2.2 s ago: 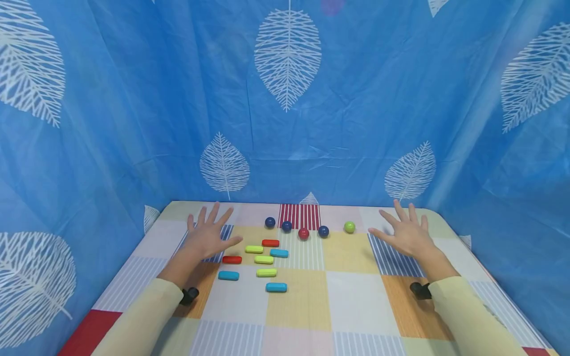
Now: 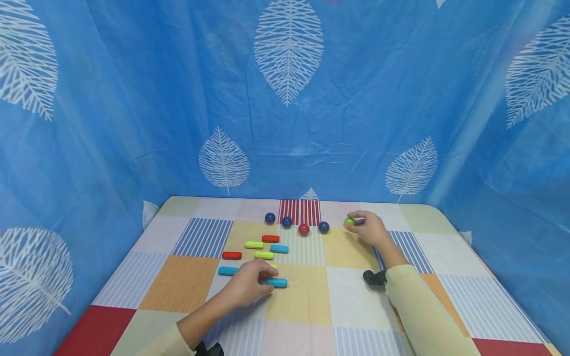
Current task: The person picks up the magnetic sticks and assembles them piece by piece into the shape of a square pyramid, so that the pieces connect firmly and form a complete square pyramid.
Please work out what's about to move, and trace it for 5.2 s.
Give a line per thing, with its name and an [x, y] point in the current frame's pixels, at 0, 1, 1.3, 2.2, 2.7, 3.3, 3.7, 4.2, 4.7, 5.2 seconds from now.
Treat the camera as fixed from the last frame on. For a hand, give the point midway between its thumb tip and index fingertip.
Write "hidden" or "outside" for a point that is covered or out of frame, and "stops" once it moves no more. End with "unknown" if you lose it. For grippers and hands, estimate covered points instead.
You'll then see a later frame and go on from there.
lime green magnetic ball: [349, 223] [352, 230] [351, 237] [342, 280] [340, 284] [343, 284] [347, 279] [350, 273] stops
light blue magnetic stick: [277, 283] [283, 283] [291, 279] [318, 280] [323, 283] [325, 283] [331, 278] [334, 273] stops
left hand: [278, 285] [284, 284] [294, 282] [319, 284] [324, 286] [321, 266] [311, 238] stops
right hand: [350, 222] [352, 228] [352, 237] [344, 281] [342, 287] [343, 286] [349, 282] [352, 276] stops

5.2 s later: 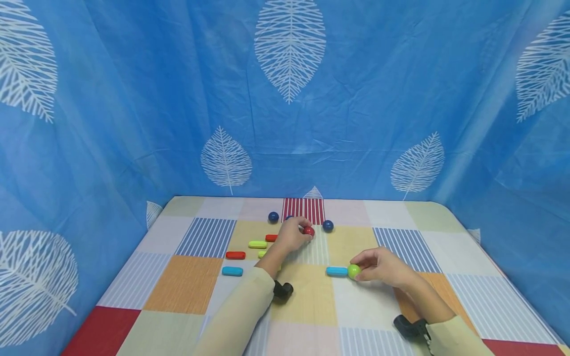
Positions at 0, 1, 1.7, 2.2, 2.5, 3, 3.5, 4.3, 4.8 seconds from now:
lime green magnetic ball: [354, 271] [356, 273] [354, 278] [352, 280] [350, 279] [350, 286] [356, 291] [363, 297] [358, 300]
light blue magnetic stick: [337, 271] [339, 272] [336, 277] [334, 279] [333, 278] [329, 278] [336, 281] [349, 281] [349, 281]
red magnetic ball: [309, 232] [313, 257] [315, 274] [316, 277] [315, 276] [315, 276] [320, 275] [337, 266] [341, 265]
left hand: [314, 233] [319, 261] [321, 278] [322, 280] [312, 276] [276, 272] [254, 273] [240, 278] [249, 273]
right hand: [355, 273] [357, 276] [354, 280] [351, 282] [345, 278] [329, 279] [334, 284] [347, 279] [347, 282]

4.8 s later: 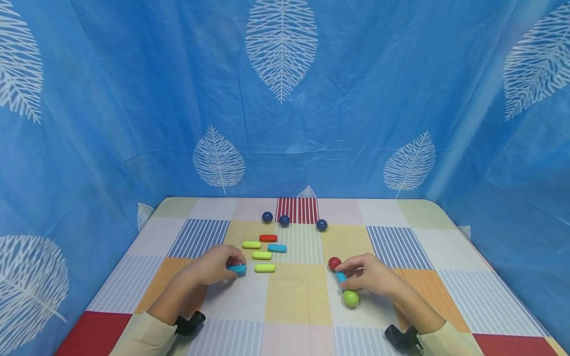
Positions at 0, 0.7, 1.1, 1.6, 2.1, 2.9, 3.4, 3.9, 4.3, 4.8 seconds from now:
light blue magnetic stick: [237, 269] [259, 262] [277, 261] [298, 260] [313, 258] [323, 261] stops
left hand: [242, 273] [267, 267] [284, 266] [305, 265] [320, 264] [328, 264] [327, 262] [324, 236] [325, 224] [327, 226]

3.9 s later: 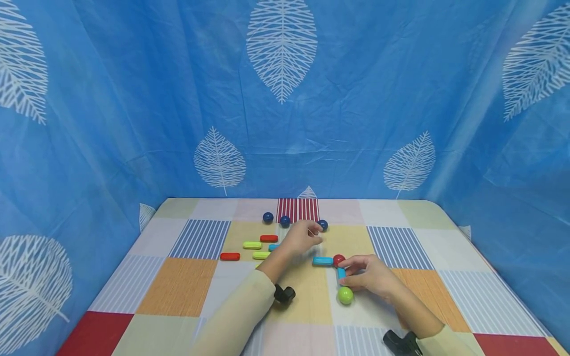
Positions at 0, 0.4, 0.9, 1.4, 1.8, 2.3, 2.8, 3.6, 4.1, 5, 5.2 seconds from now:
lime green magnetic ball: [345, 296] [345, 296] [345, 296] [345, 296] [345, 296] [345, 296] [345, 296] [345, 296] [345, 296] [342, 295] [329, 295]
dark blue magnetic ball: [322, 224] [322, 224] [322, 225] [322, 228] [319, 231] [316, 236] [308, 249] [305, 260] [307, 261] [310, 257] [314, 252]
left hand: [325, 236] [325, 224] [327, 226] [326, 229] [325, 231] [322, 237] [314, 251] [312, 263] [313, 263] [306, 272] [317, 287]
right hand: [341, 277] [341, 277] [341, 277] [341, 278] [341, 277] [342, 277] [341, 277] [341, 277] [341, 275] [340, 262] [341, 266]

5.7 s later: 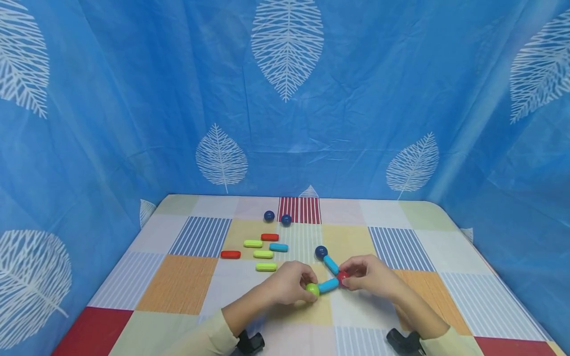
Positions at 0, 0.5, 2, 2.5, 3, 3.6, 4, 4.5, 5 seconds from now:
red magnetic ball: [344, 279] [342, 285] [342, 292] stops
light blue magnetic stick: [331, 265] [335, 267] [338, 274] stops
dark blue magnetic ball: [322, 252] [330, 255] [335, 258] stops
lime yellow magnetic stick: hidden hidden [269, 267] [269, 267] [266, 266] [267, 267] [268, 267] [281, 262] [298, 257]
left hand: [318, 296] [312, 294] [277, 268] [271, 267] [271, 270] [270, 271] [272, 272] [284, 267] [301, 261]
right hand: [342, 279] [341, 287] [342, 276] [341, 258] [335, 257] stops

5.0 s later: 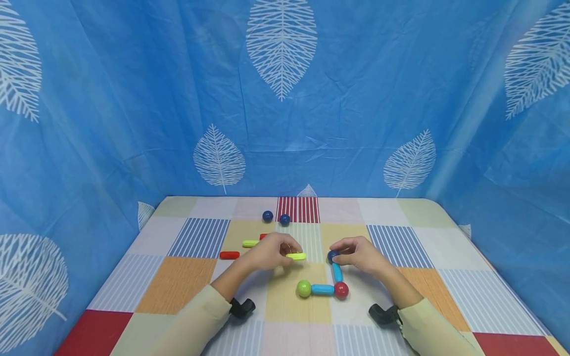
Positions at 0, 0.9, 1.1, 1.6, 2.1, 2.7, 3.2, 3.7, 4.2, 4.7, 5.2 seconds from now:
lime yellow magnetic stick: [297, 256] [317, 256] stops
dark blue magnetic ball: [284, 220] [284, 220] [284, 220] [284, 220] [284, 220] [284, 220] [284, 218] [286, 219] [287, 223] [293, 225] [299, 236]
left hand: [299, 260] [321, 259] [321, 259] [323, 259] [315, 248] [290, 218] [289, 216] [290, 220] [292, 223] [298, 225] [303, 237]

